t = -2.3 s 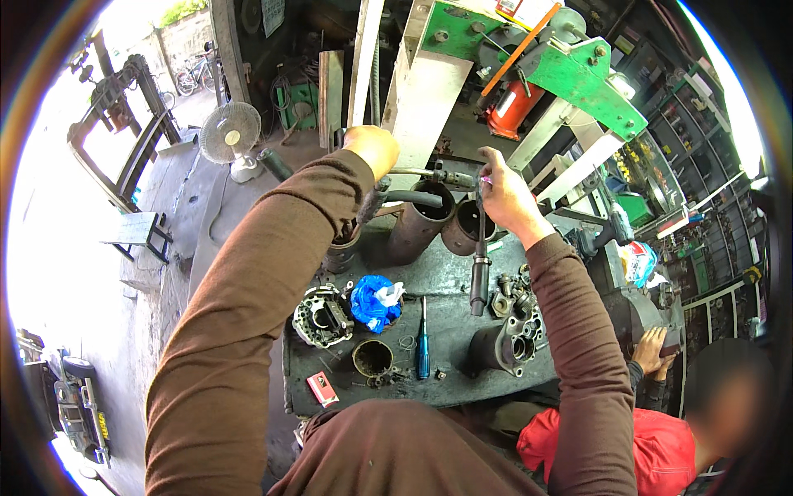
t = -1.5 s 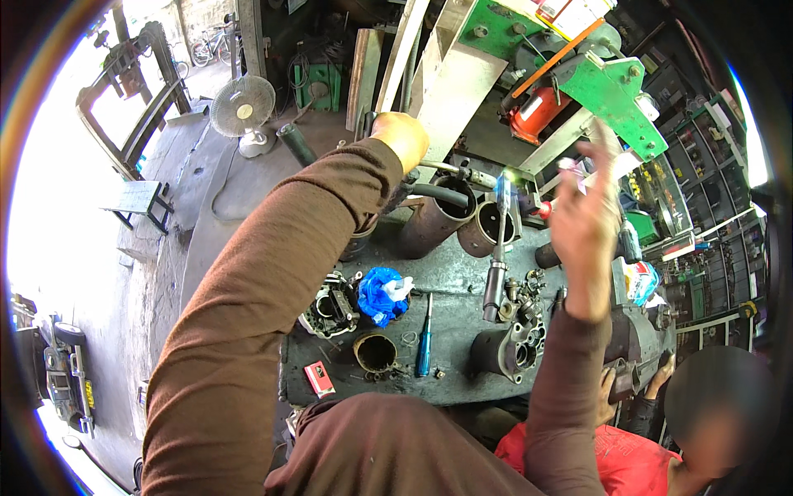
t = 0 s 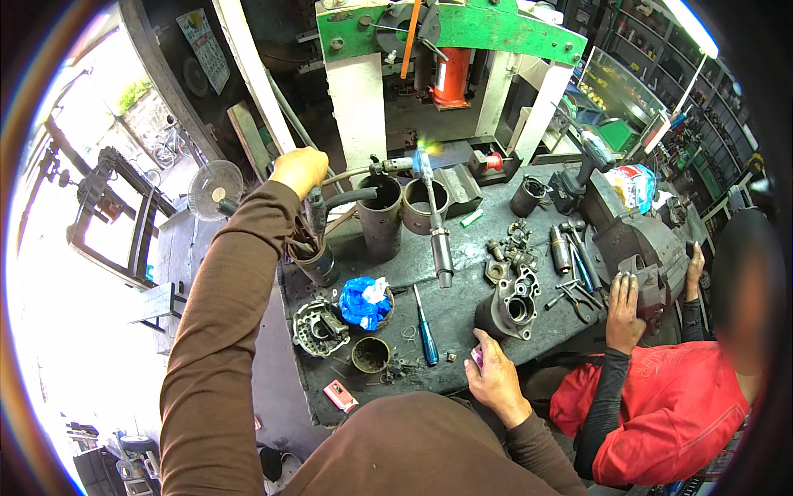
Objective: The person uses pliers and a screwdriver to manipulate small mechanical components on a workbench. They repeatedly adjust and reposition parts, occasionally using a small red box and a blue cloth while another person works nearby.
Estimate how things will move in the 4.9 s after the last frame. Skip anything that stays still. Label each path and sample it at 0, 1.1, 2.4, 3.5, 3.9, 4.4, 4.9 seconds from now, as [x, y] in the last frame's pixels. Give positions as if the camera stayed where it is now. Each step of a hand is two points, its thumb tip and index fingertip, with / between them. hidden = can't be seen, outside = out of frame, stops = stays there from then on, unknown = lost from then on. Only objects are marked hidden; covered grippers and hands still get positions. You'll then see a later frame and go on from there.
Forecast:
pink lighter: [477, 356] [473, 356] [351, 469] hidden hidden hidden hidden
black brush holder with metal tabs: [398, 368] [398, 368] [398, 368] [398, 368] [398, 368] [397, 368] [404, 383]
left hand: [310, 185]/[312, 173] [334, 158]/[326, 137] [347, 474]/[343, 477] [370, 433]/[366, 417] [399, 391]/[380, 378] [394, 377]/[381, 366] [398, 389]/[399, 394]
right hand: [469, 362]/[479, 332] [469, 362]/[474, 336] [434, 395]/[434, 379] [392, 392]/[396, 388] [432, 391]/[430, 387] [432, 392]/[432, 390] [444, 386]/[443, 381]

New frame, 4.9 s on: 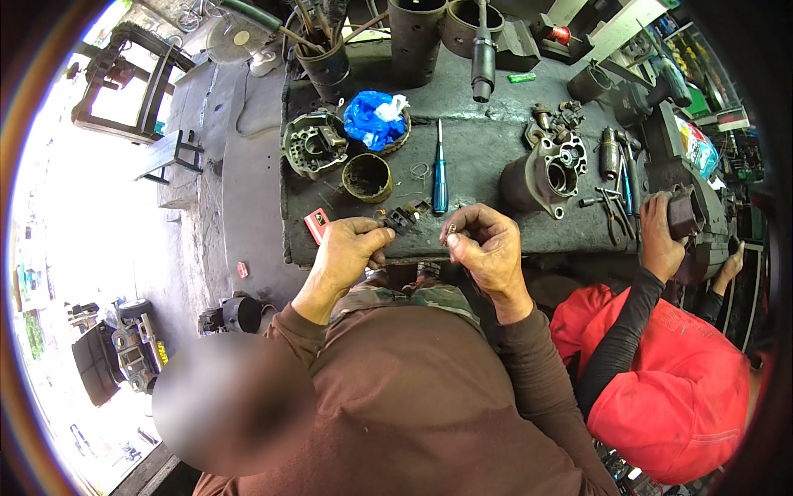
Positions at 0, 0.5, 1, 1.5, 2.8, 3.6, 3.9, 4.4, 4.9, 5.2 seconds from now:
black brush holder with metal tabs: [399, 221] [391, 219] [398, 218] [398, 217] [366, 230] [372, 219] stops
carbon brush with copper lead wire: [450, 232] [413, 217] [406, 218] hidden hidden [394, 238] [395, 246] [399, 226] stops
left hand: [390, 230]/[390, 239] [386, 235]/[375, 223] [391, 232]/[383, 223] [389, 231]/[388, 233] [357, 246]/[354, 232] [394, 252]/[401, 237] [387, 256]/[381, 261] [391, 240]/[396, 266] [384, 253]/[385, 279] [389, 254]/[389, 280]
right hand: [447, 236]/[448, 230] [422, 233]/[422, 220] [405, 228]/[410, 219] [405, 225]/[413, 195] [428, 210]/[434, 206] [400, 239]/[403, 236] [411, 240]/[416, 238] [392, 229]/[386, 229] [441, 187]/[432, 195] [413, 196]/[393, 202]

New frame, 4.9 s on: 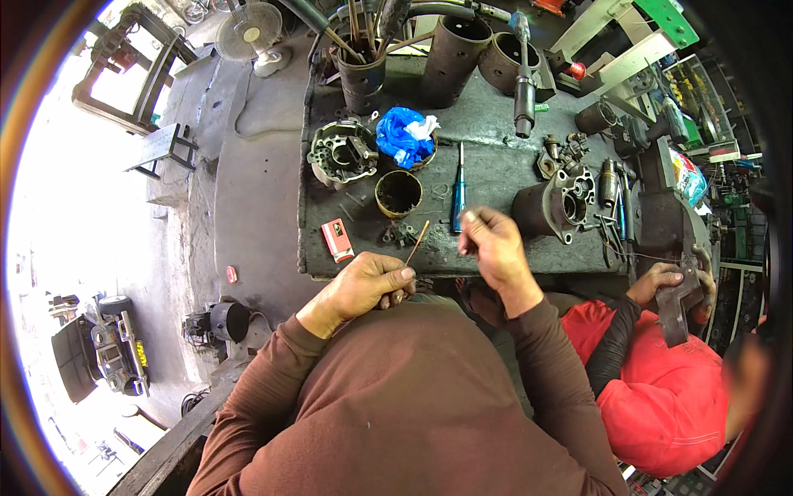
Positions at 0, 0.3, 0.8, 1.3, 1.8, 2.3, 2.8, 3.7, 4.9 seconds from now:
black brush holder with metal tabs: [398, 234] [398, 234] [398, 234] [398, 234] [398, 234] [401, 233] [415, 243] [419, 247] [420, 249]
carbon brush with copper lead wire: [418, 244] [424, 246] [423, 260] [425, 239] [455, 254] [464, 257] [456, 265] [427, 255] [435, 258]
left hand: [414, 270]/[411, 295] [420, 271]/[415, 295] [427, 272]/[421, 296] [425, 264]/[425, 288] [419, 279]/[410, 279] [395, 243]/[386, 226] [400, 247]/[395, 242] [406, 258]/[385, 237] [414, 257]/[391, 234]
right hand: [467, 209]/[457, 216] [445, 216]/[423, 220] [441, 218]/[440, 231] [437, 248]/[419, 252] [459, 265]/[450, 266] [472, 271]/[471, 271] [488, 277]/[489, 263] [441, 268]/[443, 257] [444, 264]/[444, 253]

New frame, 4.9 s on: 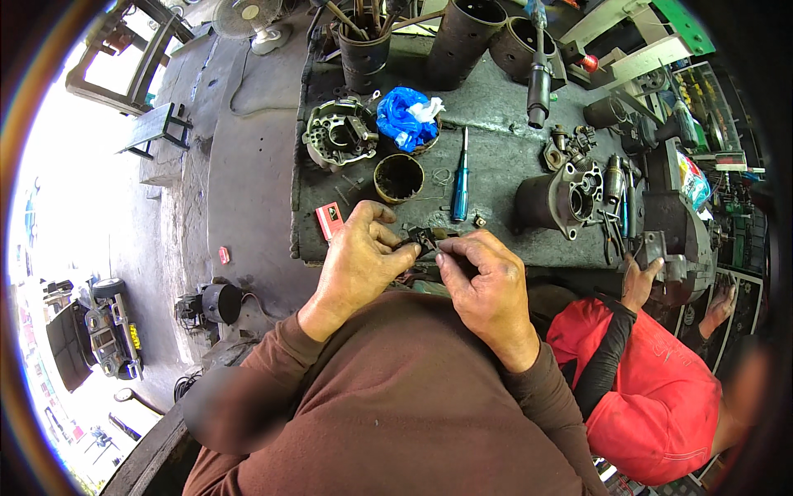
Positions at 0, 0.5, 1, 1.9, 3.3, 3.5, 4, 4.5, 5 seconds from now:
left hand: [413, 247]/[389, 221] [415, 250]/[391, 218] [414, 252]/[392, 219] [417, 256]/[401, 220] [421, 261]/[410, 227] [421, 257]/[412, 224] [422, 261]/[411, 228] [421, 261]/[409, 225] [417, 257]/[398, 226]

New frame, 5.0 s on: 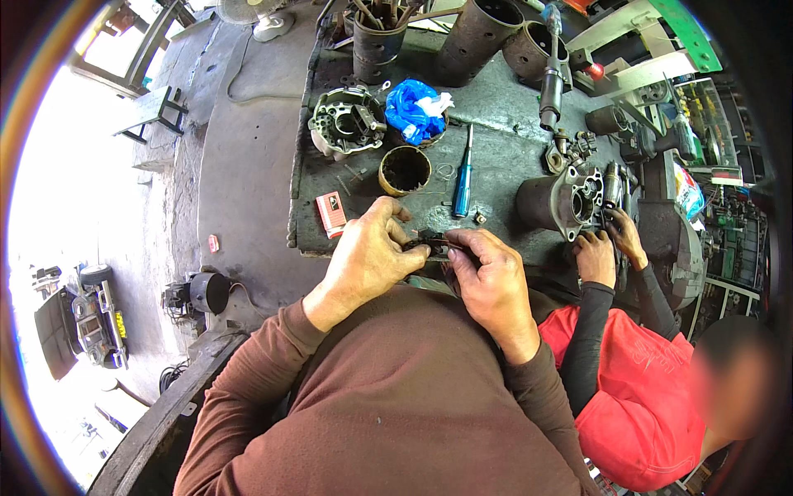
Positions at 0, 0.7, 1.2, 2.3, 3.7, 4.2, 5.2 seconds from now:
black brush holder with metal tabs: [429, 241] [430, 235] [437, 234] [443, 221] [440, 250] [431, 239] [417, 235]
carbon brush with copper lead wire: [442, 244] [448, 239] [454, 233] hidden hidden hidden hidden
left hand: [420, 251]/[402, 218] [424, 246]/[406, 213] [425, 244]/[408, 213] [435, 237]/[428, 222] [435, 269]/[440, 234] [426, 240]/[423, 214] [402, 226]/[411, 209]
right hand: [451, 249]/[453, 238] [454, 247]/[455, 238] [456, 239]/[461, 232] [452, 236]/[458, 222] [450, 225]/[440, 237] [464, 213]/[444, 209] [425, 260]/[427, 258]

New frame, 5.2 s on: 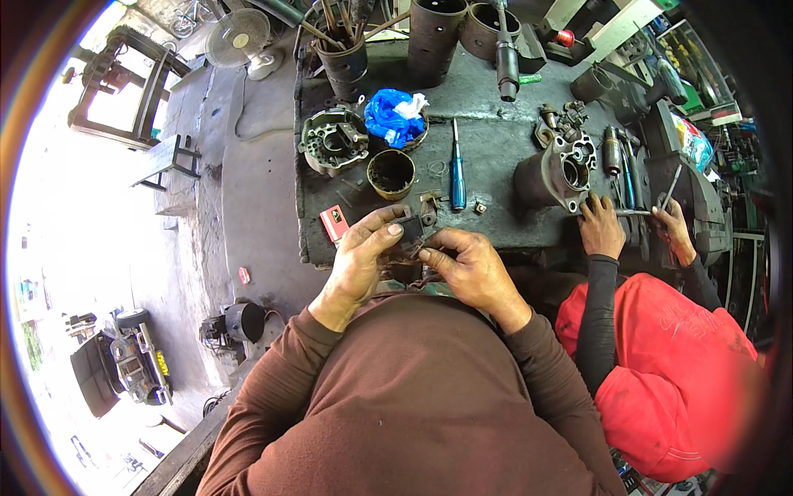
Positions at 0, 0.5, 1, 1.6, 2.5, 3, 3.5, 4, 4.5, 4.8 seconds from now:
black brush holder with metal tabs: [411, 231] [438, 239] [438, 227] [450, 200] [425, 202] [424, 215] [422, 213] [423, 205] stops
left hand: [394, 224]/[405, 208] [428, 264]/[425, 211] [432, 243]/[423, 206] [451, 209]/[437, 197] [402, 195]/[428, 206] [408, 209]/[433, 215] [424, 222]/[425, 192] [428, 220]/[418, 190] [413, 203]/[421, 193] [419, 205]/[425, 190]
right hand: [421, 253]/[425, 252] [442, 259]/[436, 245] [438, 248]/[430, 239] [447, 222]/[443, 216] [443, 217]/[448, 213] [445, 223]/[447, 221] [447, 219]/[451, 217] [439, 211]/[443, 209] [443, 225]/[442, 208] [450, 217]/[451, 209]

